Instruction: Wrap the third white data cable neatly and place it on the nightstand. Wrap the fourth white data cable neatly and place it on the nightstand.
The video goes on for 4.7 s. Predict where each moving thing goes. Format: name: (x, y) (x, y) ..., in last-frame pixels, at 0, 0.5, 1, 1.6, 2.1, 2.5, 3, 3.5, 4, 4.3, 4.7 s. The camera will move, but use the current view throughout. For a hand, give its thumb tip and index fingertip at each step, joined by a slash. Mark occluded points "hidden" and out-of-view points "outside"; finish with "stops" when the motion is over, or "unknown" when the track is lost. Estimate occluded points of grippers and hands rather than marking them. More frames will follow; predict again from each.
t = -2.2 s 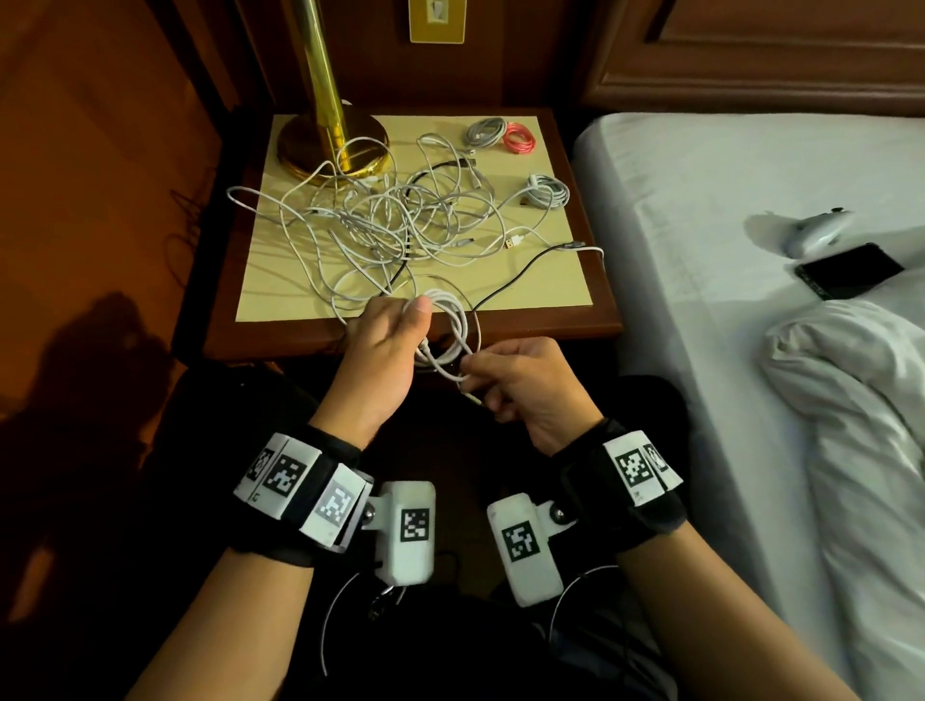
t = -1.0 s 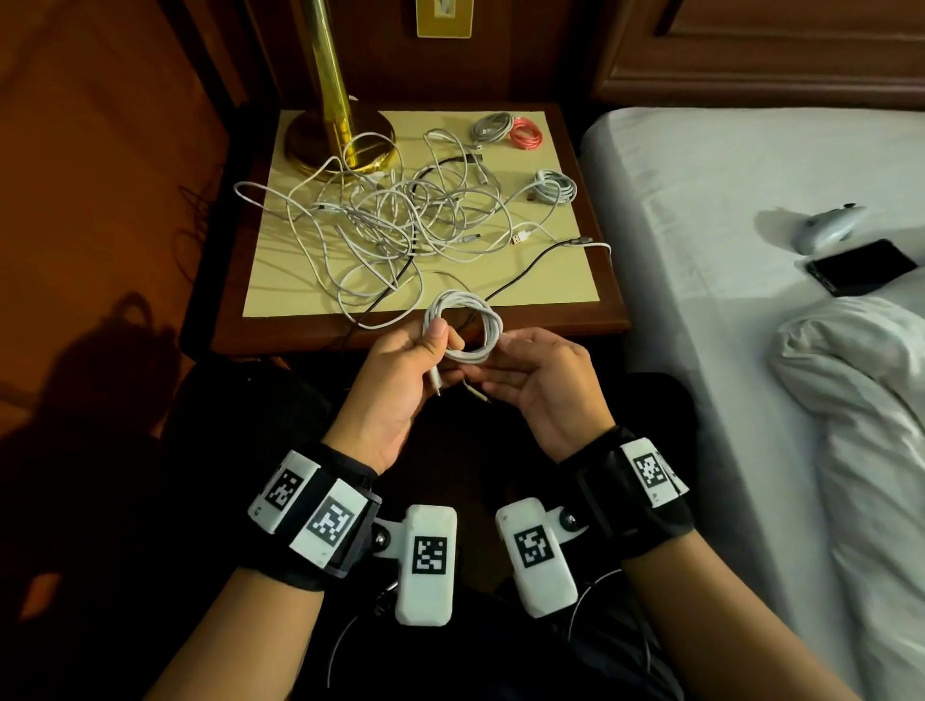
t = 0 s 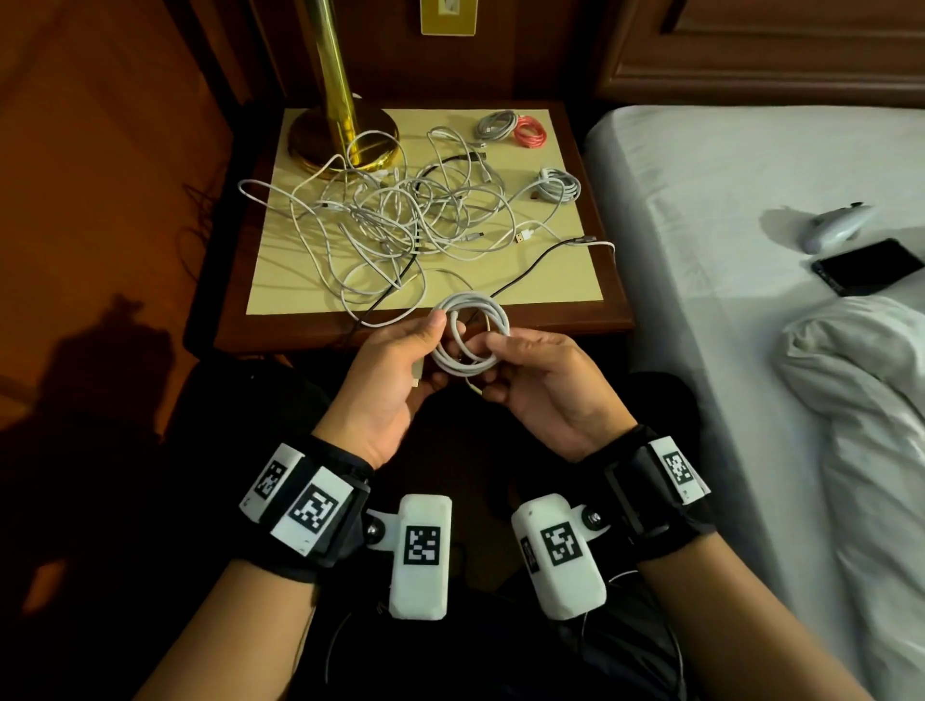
white data cable: (470, 334) (469, 322) (474, 326) (521, 315) (629, 252) (627, 180) (584, 188) (579, 215) stops
white data cable: (474, 236) (474, 236) (474, 236) (474, 236) (527, 221) (483, 202) (512, 224) (476, 220) outside outside outside
tangle of white cables: (393, 217) (393, 217) (393, 217) (393, 217) (393, 217) (399, 204) (387, 197) (386, 187) (434, 180) (432, 186) (445, 211)
left hand: (447, 313)/(470, 326) (461, 296)/(475, 344) (494, 319)/(495, 369) (426, 286)/(439, 300) (515, 244)/(519, 232) (551, 219)/(542, 176) (511, 233)/(493, 256) (469, 208)/(472, 232) outside/(496, 3) outside (460, 123)/(450, 156)
right hand: (482, 345)/(466, 351) (492, 315)/(478, 333) (492, 328)/(483, 342) (540, 320)/(535, 325) (633, 275)/(626, 273) (628, 217)/(624, 216) (591, 215)/(589, 216) (603, 228)/(604, 237) (506, 20)/(510, 6) outside outside

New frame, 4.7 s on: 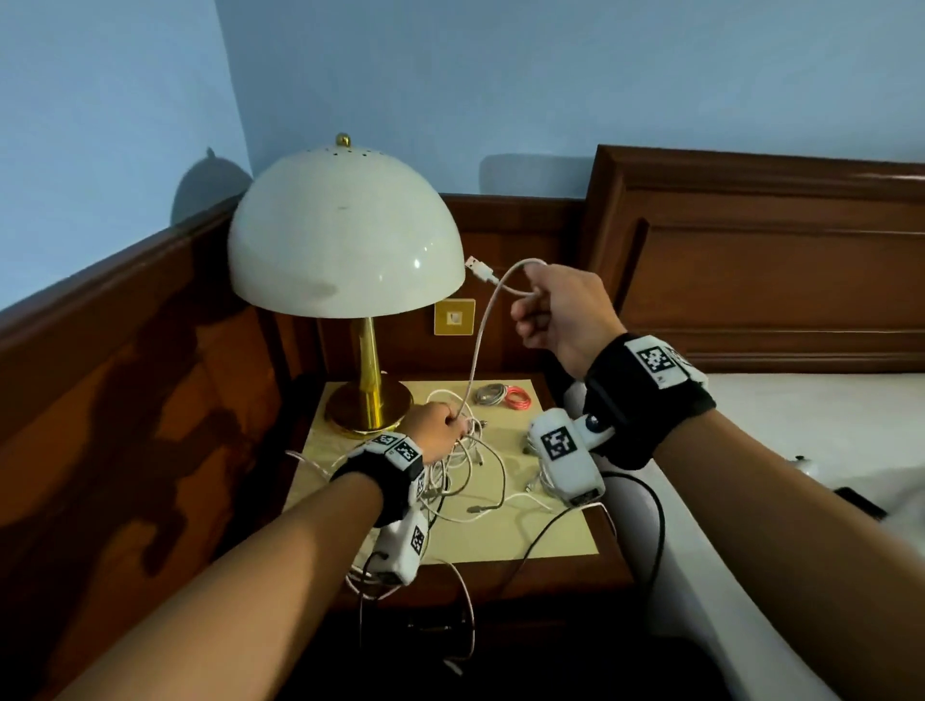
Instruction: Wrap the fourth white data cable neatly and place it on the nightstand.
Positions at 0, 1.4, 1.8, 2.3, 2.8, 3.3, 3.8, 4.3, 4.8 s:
white data cable: (483, 318) (508, 352) (522, 334) (475, 390) (523, 341) (498, 391) (558, 370) (527, 364) (553, 338)
tangle of white cables: (451, 477) (453, 461) (457, 480) (445, 450) (443, 470) (457, 481) (459, 478) (458, 412) (455, 430)
left hand: (463, 416)/(456, 437) (507, 360)/(501, 364) (470, 429)/(459, 441) (448, 292)/(457, 299) (496, 342)/(473, 346) (484, 388)/(483, 398) (457, 438)/(447, 464) (438, 280)/(447, 298) (450, 292)/(456, 300)
right hand: (530, 270)/(524, 287) (523, 346)/(532, 370) (577, 302)/(577, 335) (576, 382)/(570, 404) (537, 411)/(518, 417) (501, 391)/(506, 411) (606, 378)/(609, 399) (557, 440)/(574, 456) (545, 422)/(552, 455)

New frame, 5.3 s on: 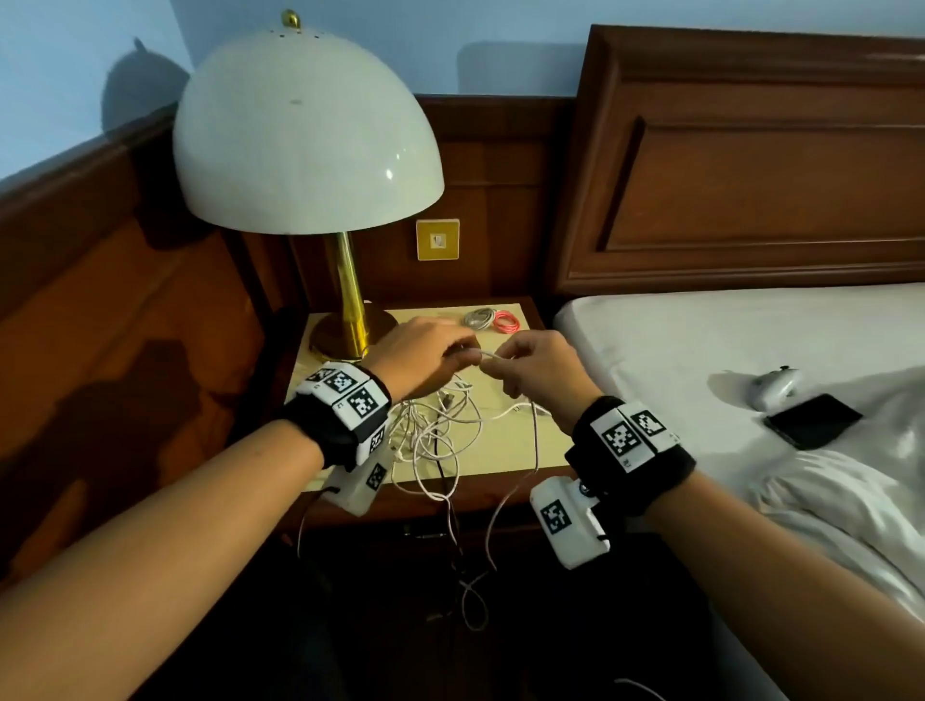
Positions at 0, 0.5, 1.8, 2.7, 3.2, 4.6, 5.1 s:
white data cable: (488, 357) (503, 296) (508, 362) (501, 254) (566, 187) (476, 456) (438, 423)
tangle of white cables: (429, 426) (436, 426) (441, 337) (451, 422) (440, 420) (412, 425) (412, 425)
left hand: (479, 350)/(473, 355) (432, 383)/(423, 394) (419, 253)/(442, 262) (441, 351)/(446, 354) (419, 358)/(400, 356) (306, 484)/(291, 515) (232, 435)/(248, 432)
right hand: (478, 363)/(494, 370) (542, 281)/(525, 300) (560, 371)/(549, 375) (533, 227)/(531, 265) (672, 146)/(655, 182) (550, 450)/(574, 452) (535, 476)/(547, 484)

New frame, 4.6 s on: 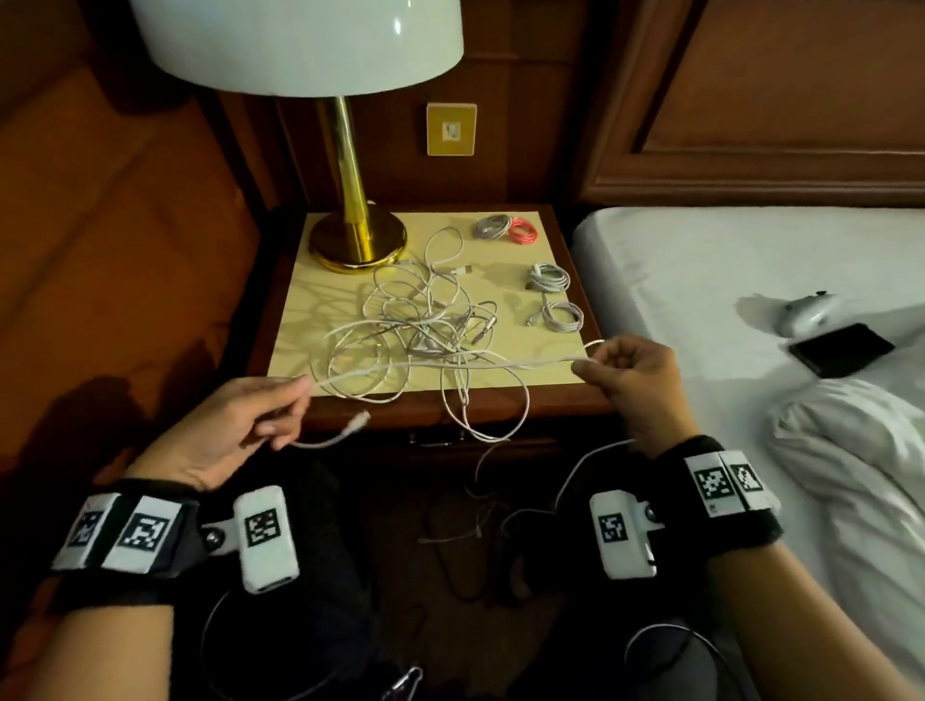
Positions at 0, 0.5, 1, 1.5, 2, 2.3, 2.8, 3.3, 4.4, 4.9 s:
white data cable: (491, 366) (451, 329) (446, 429) (477, 326) (483, 331) (474, 325) (432, 270) (401, 263) (410, 298) (448, 338)
left hand: (309, 385)/(295, 416) (226, 330)/(243, 327) (376, 321)/(400, 362) (403, 357)/(423, 409) (387, 366)/(385, 386) (378, 337)/(382, 387) (326, 259)/(332, 265) (272, 219)/(300, 233) (380, 278)/(383, 318) (421, 280)/(430, 339)
right hand: (569, 365)/(596, 368) (550, 390)/(563, 399) (513, 389)/(516, 408) (556, 298)/(559, 322) (583, 310)/(582, 328) (587, 302)/(583, 322) (531, 320)/(549, 333) (492, 365)/(509, 371) (466, 266)/(460, 294) (476, 297)/(487, 349)

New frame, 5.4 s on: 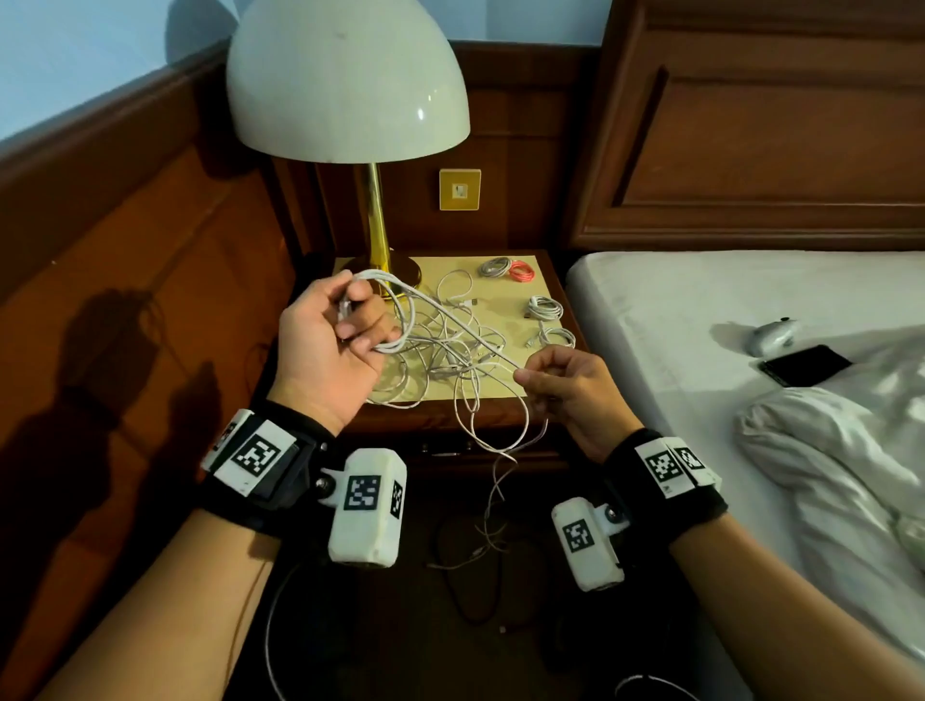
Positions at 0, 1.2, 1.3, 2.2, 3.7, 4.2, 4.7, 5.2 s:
white data cable: (405, 311) (448, 372) (425, 355) (462, 492) (470, 518) (496, 536) (499, 523) (429, 452)
left hand: (350, 277)/(356, 299) (408, 341)/(421, 367) (371, 327)/(381, 348) (459, 463)/(477, 496) (478, 481)/(493, 511) (495, 491)/(505, 516) (500, 476)/(492, 509) (386, 430)/(399, 452)
right hand: (512, 376)/(529, 377) (500, 403)/(524, 409) (518, 415)/(541, 417) (498, 478)/(509, 491) (486, 491)/(506, 498) (504, 494)/(503, 501) (504, 489)/(509, 497) (546, 511)/(554, 522)

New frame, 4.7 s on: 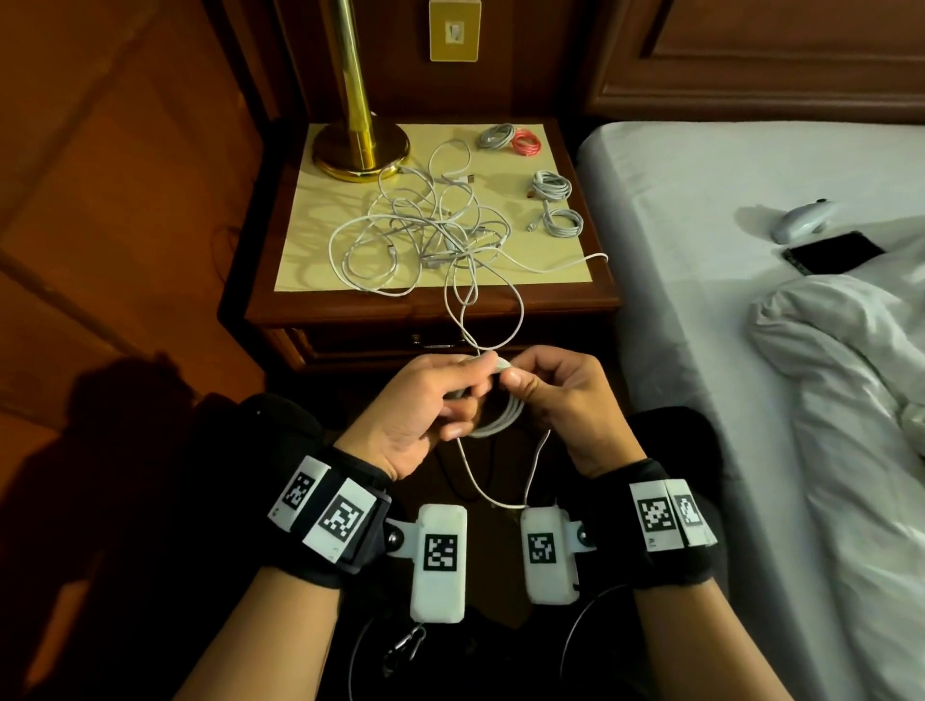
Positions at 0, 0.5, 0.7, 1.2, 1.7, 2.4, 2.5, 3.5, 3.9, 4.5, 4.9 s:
white data cable: (491, 405) (415, 334) (423, 333) (468, 390) (451, 385) (363, 316) (340, 312) (453, 360) (447, 373) (416, 343) (468, 415)
left hand: (494, 355)/(484, 390) (365, 306)/(380, 330) (396, 311)/(411, 343) (471, 370)/(480, 399) (423, 349)/(421, 376) (297, 291)/(302, 301) (268, 294)/(274, 301) (433, 325)/(434, 351) (428, 331)/(419, 357) (390, 308)/(407, 334) (473, 365)/(476, 407)
right hand: (498, 371)/(503, 380) (542, 397)/(550, 407) (508, 420)/(513, 431) (487, 386)/(491, 399) (499, 418)/(502, 398) (618, 363)/(578, 353) (635, 382)/(601, 361) (538, 338)/(570, 330) (501, 394)/(504, 386) (484, 410)/(481, 404) (471, 408)/(486, 344)

